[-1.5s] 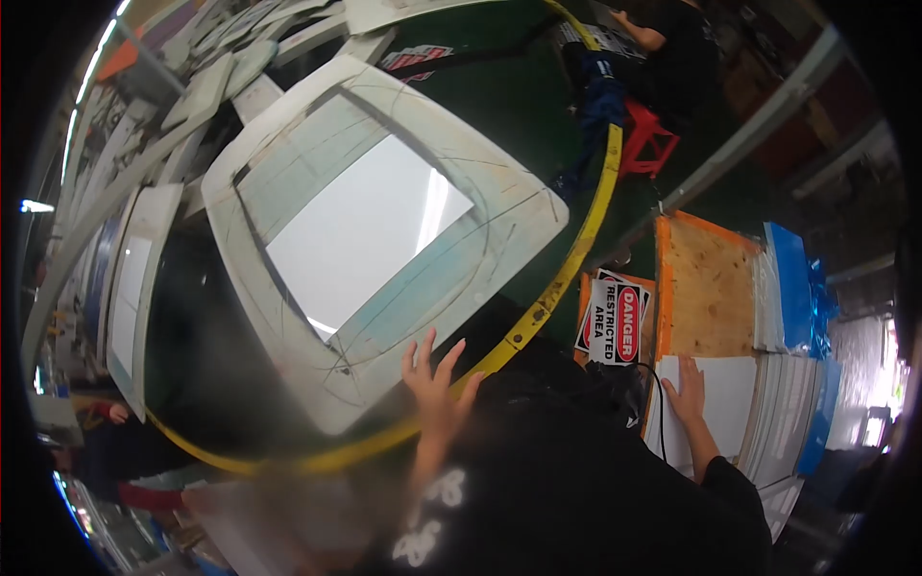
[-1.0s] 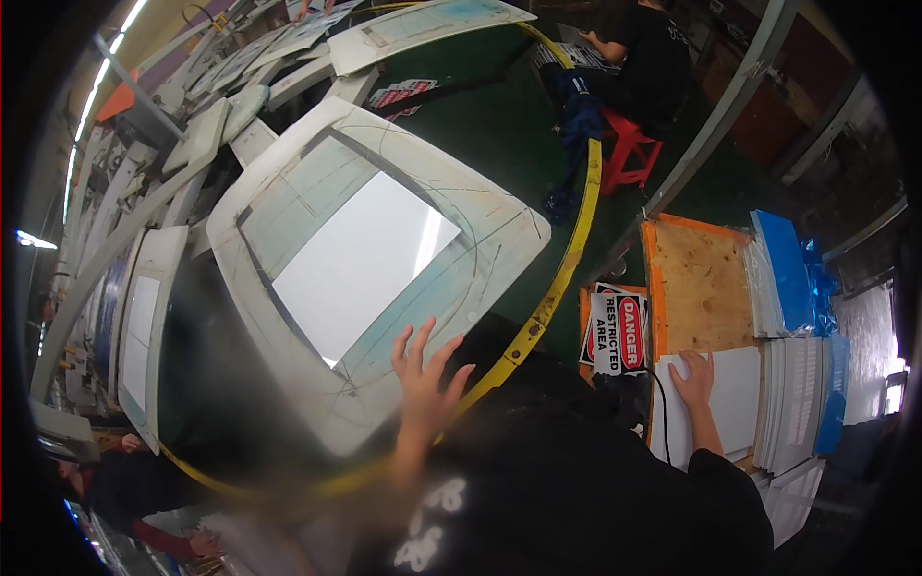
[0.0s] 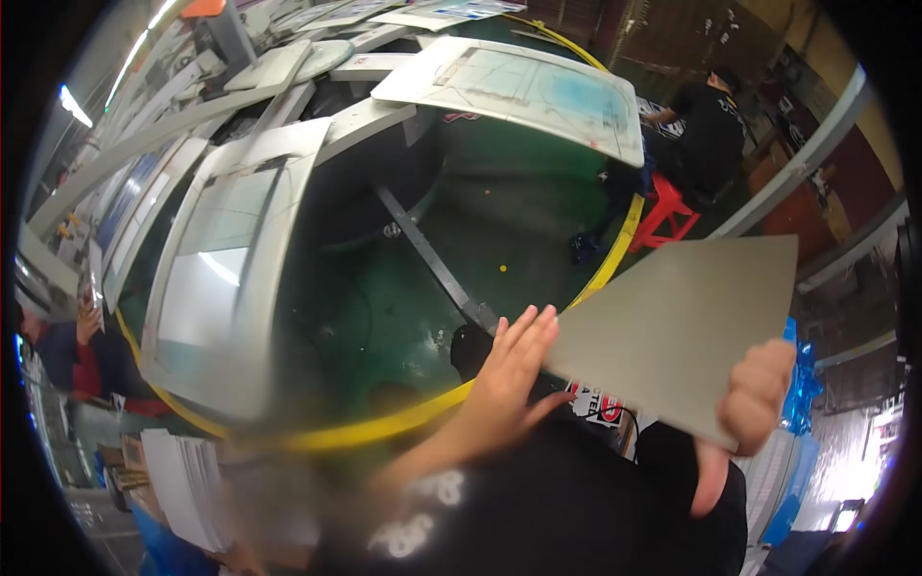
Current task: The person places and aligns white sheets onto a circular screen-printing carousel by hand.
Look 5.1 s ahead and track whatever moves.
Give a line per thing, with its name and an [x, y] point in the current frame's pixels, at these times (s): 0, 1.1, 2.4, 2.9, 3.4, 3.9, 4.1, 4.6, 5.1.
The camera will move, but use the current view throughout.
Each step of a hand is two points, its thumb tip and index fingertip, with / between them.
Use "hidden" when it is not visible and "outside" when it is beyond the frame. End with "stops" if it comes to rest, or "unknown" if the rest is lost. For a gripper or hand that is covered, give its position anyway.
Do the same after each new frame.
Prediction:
glossy white sheet: [684, 328] [397, 228] [389, 234] [387, 232] [392, 231] [395, 235] stops
left hand: [562, 388]/[560, 324] [362, 293]/[327, 272] [352, 298]/[326, 273] [351, 298]/[326, 273] [351, 297]/[325, 272] [348, 295]/[326, 268] [383, 312]/[368, 281] [470, 371]/[479, 358] [484, 375]/[495, 364]
right hand: [686, 507]/[726, 396] [493, 227]/[521, 200] [459, 235]/[497, 208] [459, 234]/[495, 208] [459, 237]/[495, 211] [463, 238]/[475, 218] [540, 274]/[544, 251] [647, 415]/[662, 404] [678, 407]/[684, 412]

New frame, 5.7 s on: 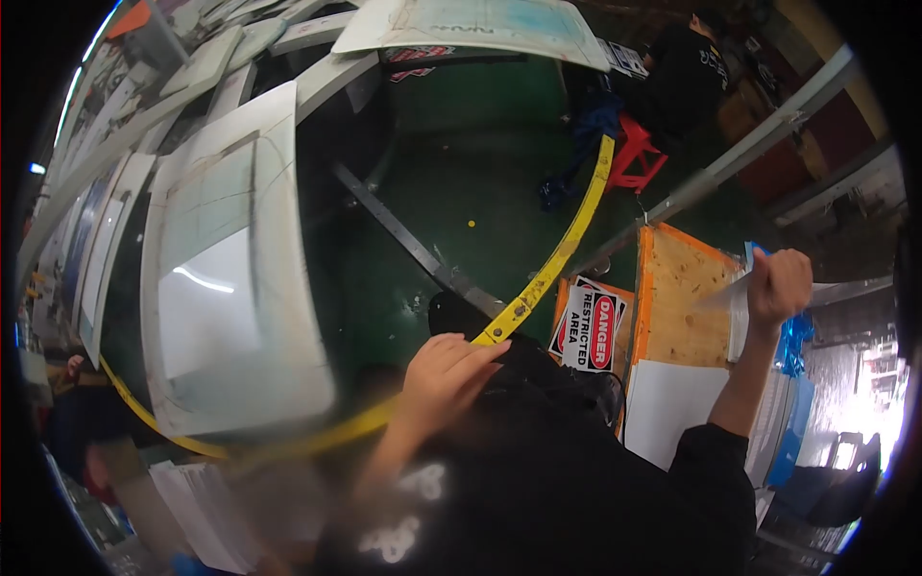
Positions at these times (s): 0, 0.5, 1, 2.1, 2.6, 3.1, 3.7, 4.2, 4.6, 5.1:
glossy white sheet: [778, 292] [635, 288] [454, 231] [329, 212] [336, 219] [339, 221] [332, 220] [343, 216] [361, 219] [361, 219]
left hand: [495, 369]/[503, 347] [500, 351]/[526, 330] [392, 335]/[382, 312] [306, 289]/[271, 266] [308, 293]/[275, 270] [305, 292]/[274, 270] [305, 293]/[280, 278] [303, 293]/[282, 284] [346, 334]/[339, 328] [461, 377]/[464, 371]
right hand: [753, 248]/[763, 277] [625, 510]/[643, 423] [576, 224]/[586, 192] [409, 187]/[434, 143] [415, 195]/[437, 154] [420, 195]/[440, 156] [393, 205]/[418, 164] [416, 200]/[425, 174] [600, 290]/[605, 267] [639, 378]/[653, 359]

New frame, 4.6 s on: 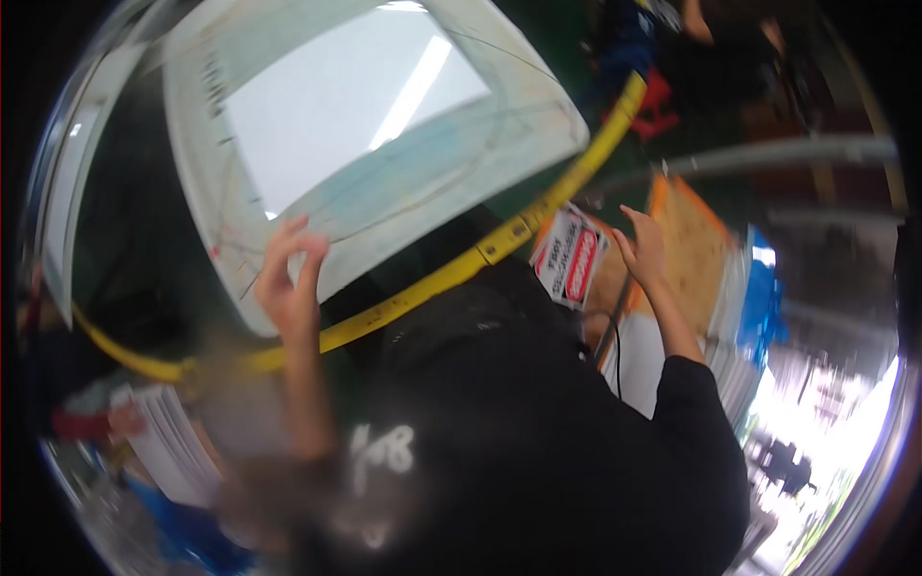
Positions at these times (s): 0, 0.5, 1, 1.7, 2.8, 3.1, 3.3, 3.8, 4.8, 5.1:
glossy white sheet: [638, 360] [638, 360] [661, 375] [739, 335] [401, 75] [323, 73] [317, 85] [313, 100] [314, 99] [320, 92]
left hand: [321, 243]/[313, 234] [483, 321]/[481, 310] [497, 317]/[497, 310] [499, 312]/[504, 302] [333, 195]/[289, 185] [267, 169]/[243, 157] [275, 174]/[248, 164] [279, 183]/[245, 171] stops
right hand: [616, 231]/[627, 208] [629, 330]/[646, 313] [639, 326]/[649, 315] [720, 286]/[726, 298] [583, 95]/[607, 78] [473, 61]/[506, 30] [439, 63]/[476, 27] [433, 74]/[467, 39] [437, 79]/[466, 47] [434, 89]/[440, 60]

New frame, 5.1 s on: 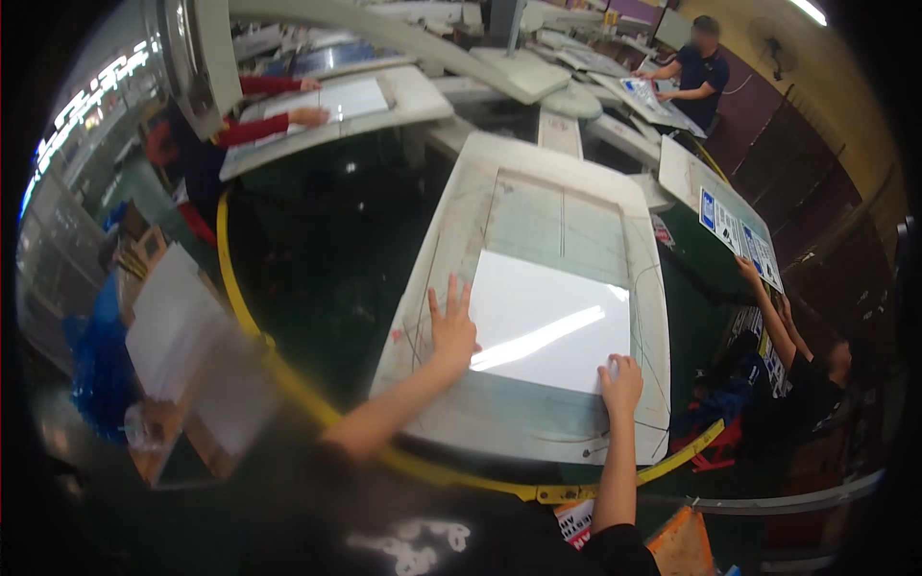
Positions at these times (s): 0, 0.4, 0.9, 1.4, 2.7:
left hand: [472, 342]/[460, 319] [490, 418]/[485, 412] [526, 518]/[526, 511] [439, 488]/[441, 455] [438, 457]/[426, 460]
right hand: [601, 374]/[617, 356] [633, 491]/[651, 475] [562, 512]/[575, 500] [543, 485]/[550, 481] [554, 493]/[586, 477]

